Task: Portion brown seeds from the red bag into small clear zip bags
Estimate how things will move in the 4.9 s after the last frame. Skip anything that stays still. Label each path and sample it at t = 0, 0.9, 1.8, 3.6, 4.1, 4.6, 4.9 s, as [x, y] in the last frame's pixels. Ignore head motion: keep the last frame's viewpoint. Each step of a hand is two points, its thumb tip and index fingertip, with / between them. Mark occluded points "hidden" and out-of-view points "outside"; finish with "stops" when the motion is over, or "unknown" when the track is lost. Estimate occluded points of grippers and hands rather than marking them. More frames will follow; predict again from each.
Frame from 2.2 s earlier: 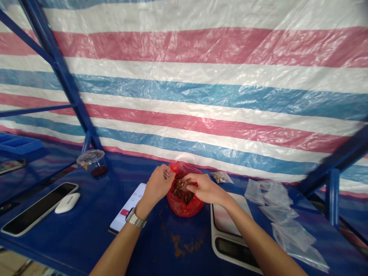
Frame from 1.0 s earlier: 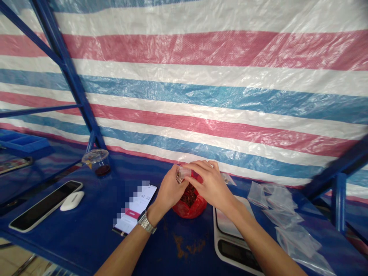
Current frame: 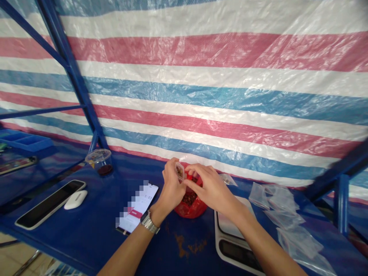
small clear zip bag: [180, 173] [233, 211] [233, 211] hidden [173, 170] [177, 171] [179, 172]
small clear scoop cup: [193, 175] hidden [195, 189] hidden hidden [187, 187] [194, 171]
left hand: [184, 177]/[178, 162] [192, 181]/[192, 166] [188, 177]/[193, 173] unknown
right hand: [185, 182]/[184, 174] [243, 191]/[243, 194] [245, 190]/[236, 192] [190, 192]/[182, 192] [188, 192]/[181, 193] [185, 192]/[181, 188] [197, 175]/[196, 168]

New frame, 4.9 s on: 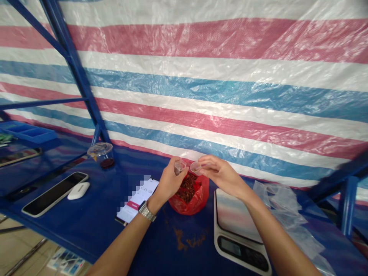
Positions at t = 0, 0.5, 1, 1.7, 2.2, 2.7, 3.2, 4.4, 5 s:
small clear zip bag: [179, 167] [187, 175] [178, 167] [180, 167] [182, 171] [185, 174] [180, 166] [241, 214] [241, 214]
small clear scoop cup: [195, 167] [191, 169] [188, 179] [186, 190] [194, 172] [189, 168] [189, 187] stops
left hand: [187, 167]/[183, 164] [197, 177]/[194, 169] [187, 169]/[181, 163] [186, 169]/[182, 164] [188, 172]/[185, 168] [192, 175]/[190, 171] [186, 173]/[181, 161] unknown
right hand: [198, 171]/[197, 164] [201, 172]/[186, 171] [194, 193]/[183, 194] [190, 194]/[180, 193] [197, 175]/[192, 169] [196, 171]/[186, 169] [190, 174]/[184, 163] [243, 187]/[238, 187] [246, 195]/[233, 192]

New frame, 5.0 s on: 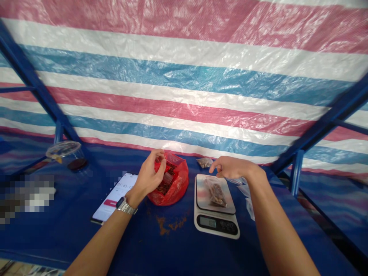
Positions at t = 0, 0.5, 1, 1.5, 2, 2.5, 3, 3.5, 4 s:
small clear zip bag: [216, 194] [211, 188] [179, 171] [185, 178] [186, 181] [188, 180] [189, 181] [223, 161] [207, 163]
left hand: [164, 160]/[164, 153] [165, 160]/[166, 156] [182, 168]/[185, 168] [186, 175]/[188, 169] [185, 171]/[188, 173] [186, 170]/[185, 171] [186, 174]/[186, 177] [172, 160]/[174, 155] [169, 157]/[172, 156]
right hand: [220, 176]/[211, 176] [210, 176]/[206, 178] [183, 160]/[182, 157] [194, 165]/[195, 162] [191, 169]/[193, 163] [191, 170]/[193, 163] [188, 173]/[190, 164] [225, 155]/[229, 152] [215, 166]/[208, 164]

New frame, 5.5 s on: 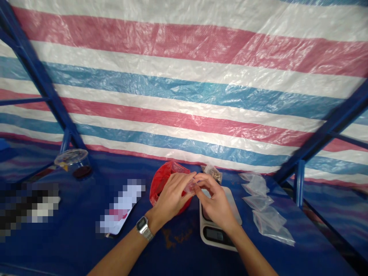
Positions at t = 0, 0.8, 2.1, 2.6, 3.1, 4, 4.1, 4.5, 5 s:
small clear scoop cup: hidden hidden [176, 190] [176, 191] [176, 177] [170, 179] [169, 180] [172, 180] [177, 194]
small clear zip bag: [192, 186] [157, 185] [154, 183] [153, 179] [155, 179] [164, 184] [164, 185] [151, 176] [162, 206]
left hand: [193, 191]/[195, 174] [160, 187]/[157, 184] [164, 175]/[159, 176] [162, 176]/[158, 174] [161, 175]/[161, 169] [175, 184]/[173, 174] [176, 183]/[173, 175] [160, 172]/[157, 167] [168, 201]/[163, 202]
right hand: [194, 185]/[193, 180] [171, 190]/[169, 186] [183, 195]/[174, 187] [181, 195]/[171, 188] [180, 184]/[174, 174] [184, 186]/[166, 175] [183, 186]/[166, 176] [179, 185]/[168, 177] [184, 197]/[172, 191]

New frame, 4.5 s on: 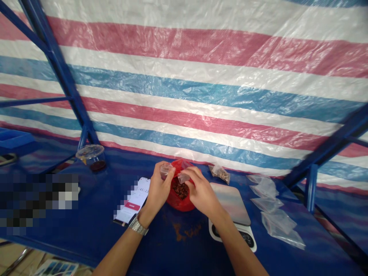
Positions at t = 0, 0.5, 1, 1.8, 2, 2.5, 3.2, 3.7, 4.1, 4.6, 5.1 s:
small clear scoop cup: [183, 177] [187, 190] [187, 188] [186, 171] [189, 168] [186, 184] [181, 181] [194, 166] [190, 167] [188, 189] [184, 190]
small clear zip bag: [166, 171] [174, 200] [170, 197] [183, 177] [182, 173] [162, 190] [165, 181] [187, 171] [182, 173] [171, 202] [170, 198]
left hand: [172, 168]/[168, 164] [179, 196]/[174, 197] [175, 195]/[173, 193] [189, 177]/[189, 170] [188, 174]/[186, 169] [168, 187]/[166, 186] [174, 183]/[170, 181] [193, 173]/[190, 168] [192, 173]/[188, 168] [177, 201]/[174, 202] [177, 198]/[173, 194]
right hand: [190, 182]/[179, 174] [193, 194]/[182, 188] [189, 189]/[181, 184] [197, 179]/[183, 171] [197, 175]/[187, 166] [195, 188]/[183, 182] [186, 186]/[180, 180] [200, 171]/[194, 162] [199, 173]/[189, 162] [196, 193]/[182, 188] [187, 194]/[179, 190]

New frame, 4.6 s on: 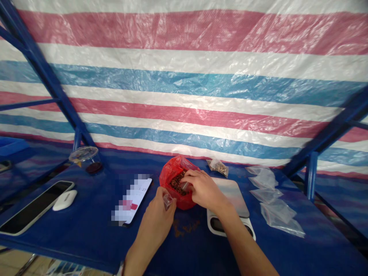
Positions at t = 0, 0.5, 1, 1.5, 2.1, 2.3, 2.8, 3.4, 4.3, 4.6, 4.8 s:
small clear scoop cup: [185, 186] [181, 187] [185, 167] [184, 168] [183, 169] [187, 163] [182, 183] [177, 178] [179, 169] [177, 171] hidden
small clear zip bag: [167, 200] [166, 196] [166, 180] [180, 173] [179, 176] [178, 172] [161, 189] [157, 182] [171, 178] [166, 174] [170, 178]
left hand: [173, 198]/[170, 199] [174, 196]/[170, 191] [175, 178]/[172, 177] [190, 173]/[187, 167] [188, 174]/[187, 169] [189, 171]/[184, 167] [165, 188]/[162, 190] [165, 179]/[161, 180] [179, 177]/[175, 174] [175, 175]/[166, 164] [179, 181]/[168, 166]
right hand: [193, 190]/[178, 186] [185, 191]/[176, 188] [191, 172]/[184, 164] [194, 173]/[180, 165] [191, 171]/[181, 165] [193, 168]/[187, 160] [188, 186]/[179, 181] [183, 181]/[178, 178] [185, 172]/[179, 166] [181, 175]/[179, 165] [176, 182]/[171, 176]

